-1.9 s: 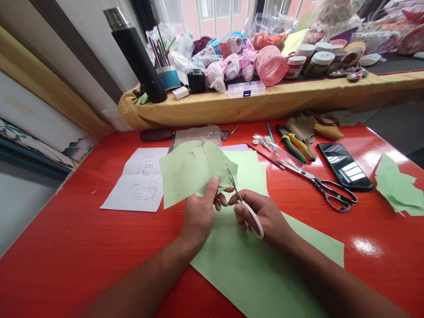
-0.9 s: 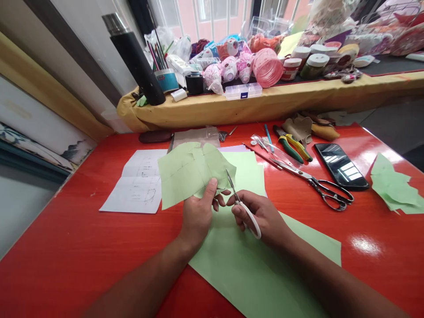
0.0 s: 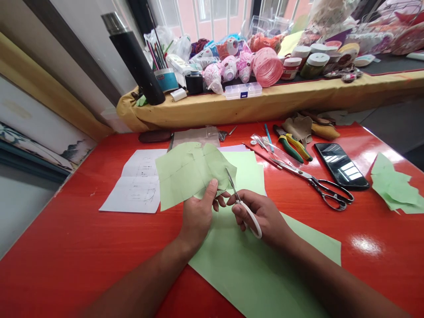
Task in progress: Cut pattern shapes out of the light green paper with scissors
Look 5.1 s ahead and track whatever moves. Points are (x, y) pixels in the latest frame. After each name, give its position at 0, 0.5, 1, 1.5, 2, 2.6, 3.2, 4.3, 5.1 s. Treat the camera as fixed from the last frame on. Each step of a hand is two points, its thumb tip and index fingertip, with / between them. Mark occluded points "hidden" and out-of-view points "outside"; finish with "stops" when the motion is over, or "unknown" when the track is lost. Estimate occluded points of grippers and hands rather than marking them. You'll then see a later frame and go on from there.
left hand: (217, 178)/(223, 201) (217, 178)/(225, 198) (217, 179)/(226, 201) (217, 180)/(224, 203) (219, 180)/(225, 205) (219, 181)/(225, 206) (221, 183)/(226, 209) stops

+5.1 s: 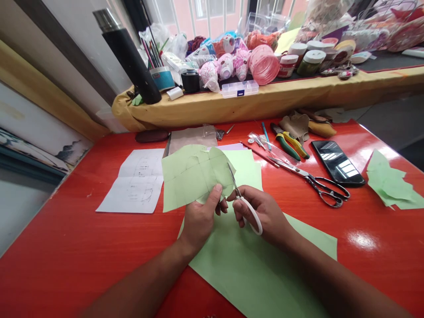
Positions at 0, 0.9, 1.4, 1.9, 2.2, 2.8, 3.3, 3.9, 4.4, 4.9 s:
left hand: (221, 184)/(224, 209) (222, 185)/(225, 211) (223, 186)/(225, 213) (224, 186)/(225, 213) (224, 187)/(225, 213) (225, 187)/(226, 215) (226, 187)/(227, 216) (226, 188)/(227, 214) (229, 189)/(226, 217) (228, 191)/(226, 219)
right hand: (231, 200)/(230, 207) (231, 199)/(234, 207) (229, 203)/(237, 207) (230, 203)/(238, 207) (230, 202)/(239, 207) stops

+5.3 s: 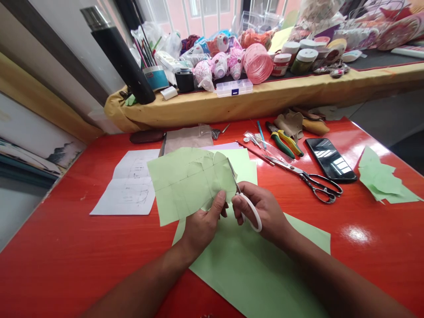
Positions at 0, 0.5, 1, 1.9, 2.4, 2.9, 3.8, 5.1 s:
white-handled scissors: (242, 195) (242, 195) (241, 194) (247, 185) (243, 191) (234, 202) stops
light green paper with drawn pattern: (192, 181) (194, 181) (193, 182) (189, 177) (193, 177) (178, 175) stops
left hand: (224, 190)/(221, 218) (224, 191)/(222, 218) (224, 191)/(222, 218) (216, 182)/(221, 204) (220, 185)/(223, 207) (206, 177)/(212, 201) (207, 177)/(212, 200) (215, 181)/(218, 203)
right hand: (228, 199)/(236, 207) (227, 198)/(237, 208) (227, 198)/(237, 208) (237, 181)/(236, 187) (227, 193)/(233, 195) (224, 204)/(222, 203) (220, 209)/(221, 206) (218, 204)/(221, 204)

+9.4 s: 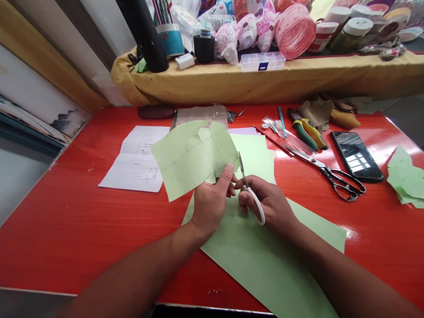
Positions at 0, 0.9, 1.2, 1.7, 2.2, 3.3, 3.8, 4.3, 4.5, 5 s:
white-handled scissors: (248, 188) (249, 187) (247, 189) (247, 189) (247, 189) (247, 189) (247, 189) (247, 188) (249, 188) (272, 170)
light green paper with drawn pattern: (195, 157) (193, 156) (193, 156) (193, 156) (193, 156) (193, 156) (194, 156) (194, 156) (193, 156) (207, 154)
left hand: (233, 162)/(236, 186) (230, 161)/(233, 183) (230, 161)/(233, 183) (231, 161)/(233, 185) (231, 161)/(233, 185) (230, 161)/(232, 183) (230, 162)/(232, 184) (230, 162)/(232, 184) (229, 162)/(231, 183) (245, 169)/(239, 194)
right hand: (239, 191)/(238, 194) (237, 189)/(237, 192) (236, 191)/(237, 194) (236, 191)/(237, 195) (236, 191)/(237, 194) (234, 191)/(237, 194) (236, 191)/(236, 193) (235, 190)/(236, 194) (236, 190)/(238, 192) (261, 167)/(256, 174)

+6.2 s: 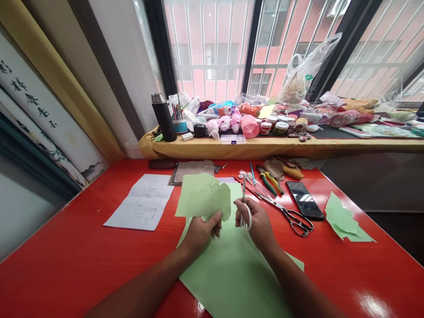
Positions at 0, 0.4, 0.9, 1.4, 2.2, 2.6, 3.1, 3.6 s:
white-handled scissors: (244, 202) (242, 207) (244, 205) (233, 221) (232, 216) (240, 207) (245, 204) (232, 214)
light green paper with drawn pattern: (203, 195) (212, 201) (218, 205) (211, 235) (207, 238) (214, 212) (219, 207) (182, 184)
left hand: (224, 210)/(220, 230) (232, 219)/(225, 238) (222, 251)/(223, 255) (213, 222)/(220, 198) (213, 219)/(208, 219) (217, 234)/(214, 249) (218, 211)/(220, 214) (189, 192)/(187, 199)
right hand: (236, 200)/(236, 207) (232, 205)/(235, 213) (234, 203)/(235, 209) (225, 225)/(226, 228) (221, 220)/(227, 225) (230, 206)/(232, 213) (235, 201)/(234, 206) (226, 211)/(220, 216)

